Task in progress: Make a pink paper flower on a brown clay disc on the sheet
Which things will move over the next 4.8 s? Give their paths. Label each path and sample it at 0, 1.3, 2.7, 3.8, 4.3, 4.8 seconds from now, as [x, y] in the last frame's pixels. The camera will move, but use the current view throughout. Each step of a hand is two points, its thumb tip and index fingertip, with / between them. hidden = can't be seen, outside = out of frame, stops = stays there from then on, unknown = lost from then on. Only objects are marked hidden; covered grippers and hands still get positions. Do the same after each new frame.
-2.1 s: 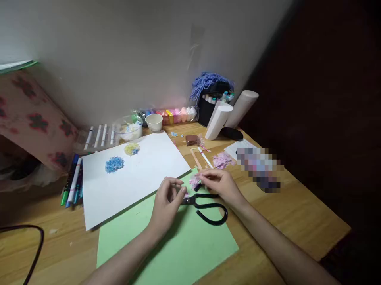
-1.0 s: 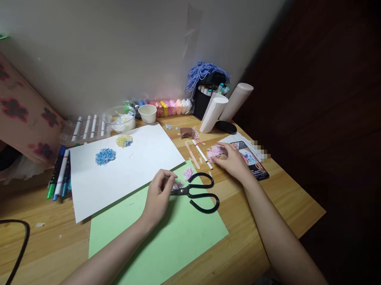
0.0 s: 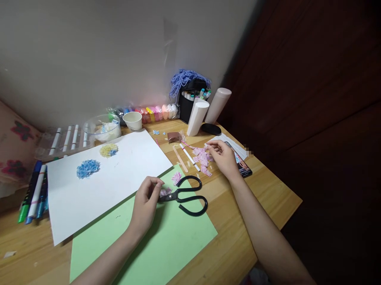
small pink paper piece: [166, 192] [166, 192] [169, 186] stops
left hand: [162, 182]/[163, 187] [163, 183]/[165, 187] [169, 189]/[173, 196] [169, 189]/[172, 195] [169, 189]/[171, 196] [165, 186]/[171, 194]
right hand: [209, 145]/[208, 145] [177, 180]/[177, 182] [174, 191]/[171, 190] [177, 181]/[178, 183] [175, 185]/[178, 187] [204, 153]/[205, 155]

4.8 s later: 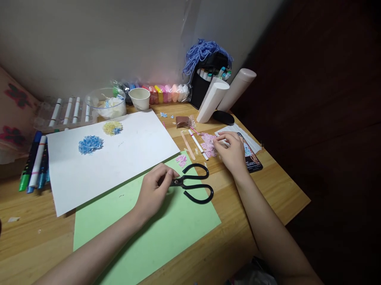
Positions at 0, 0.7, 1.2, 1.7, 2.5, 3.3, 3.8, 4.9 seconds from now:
left hand: [171, 170]/[177, 180] [177, 172]/[180, 177] [176, 171]/[179, 176] [176, 173]/[176, 175] [179, 174]/[178, 175] [175, 176]/[174, 180] [174, 174]/[172, 179] [171, 171]/[173, 178]
right hand: [215, 141]/[216, 143] [181, 171]/[178, 171] [181, 171]/[176, 170] [181, 172]/[180, 173] [182, 171]/[181, 173] [186, 166]/[185, 168] [180, 171]/[183, 173] [185, 161]/[184, 161]

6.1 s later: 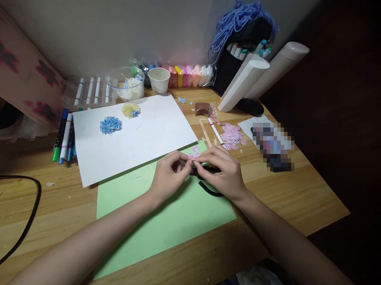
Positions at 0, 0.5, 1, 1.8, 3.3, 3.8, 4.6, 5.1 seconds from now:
right hand: [198, 162]/[193, 162] [196, 162]/[194, 162] [199, 162]/[196, 164] [194, 161]/[197, 164] [197, 163]/[198, 166] [198, 162]/[200, 166] stops

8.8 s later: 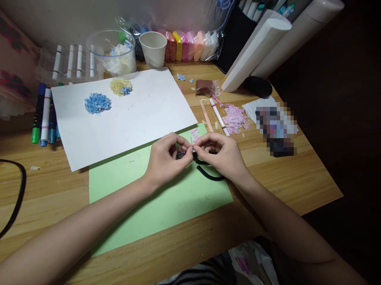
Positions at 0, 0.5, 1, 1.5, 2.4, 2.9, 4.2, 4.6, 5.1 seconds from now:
small pink paper piece: [193, 147] [193, 146] [192, 144] [193, 145] [193, 145] [189, 143] [190, 141] [188, 141] hidden
left hand: [192, 149]/[190, 150] [191, 151]/[190, 149] [190, 149]/[190, 150] [191, 149]/[190, 151] [196, 148]/[191, 148] [192, 142]/[189, 149] [191, 142]/[188, 149] [190, 140]/[189, 149] [192, 143]/[192, 151]
right hand: [193, 148]/[195, 148] [195, 147]/[197, 147] [211, 129]/[214, 129] [194, 146]/[194, 144] [194, 144]/[196, 146] [204, 135]/[204, 138] [214, 124]/[213, 127] [240, 110]/[238, 107] [197, 137]/[200, 140]

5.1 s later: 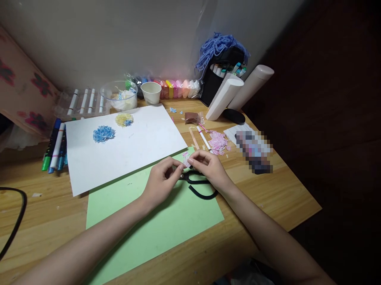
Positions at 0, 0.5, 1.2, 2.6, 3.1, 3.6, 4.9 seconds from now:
small pink paper petal: [187, 161] [185, 165] [183, 166] [214, 148] [189, 162] [185, 165] [183, 165]
left hand: [184, 166]/[184, 172] [182, 168]/[182, 172] [181, 165]/[181, 168] [175, 161]/[176, 165] [185, 169]/[187, 172] [187, 169]/[188, 168] [184, 166]/[184, 167]
right hand: [187, 160]/[190, 163] [186, 163]/[189, 165] [187, 166]/[187, 166] [211, 142]/[212, 143] [193, 161]/[191, 161] [191, 167]/[180, 164] [189, 170]/[178, 163]

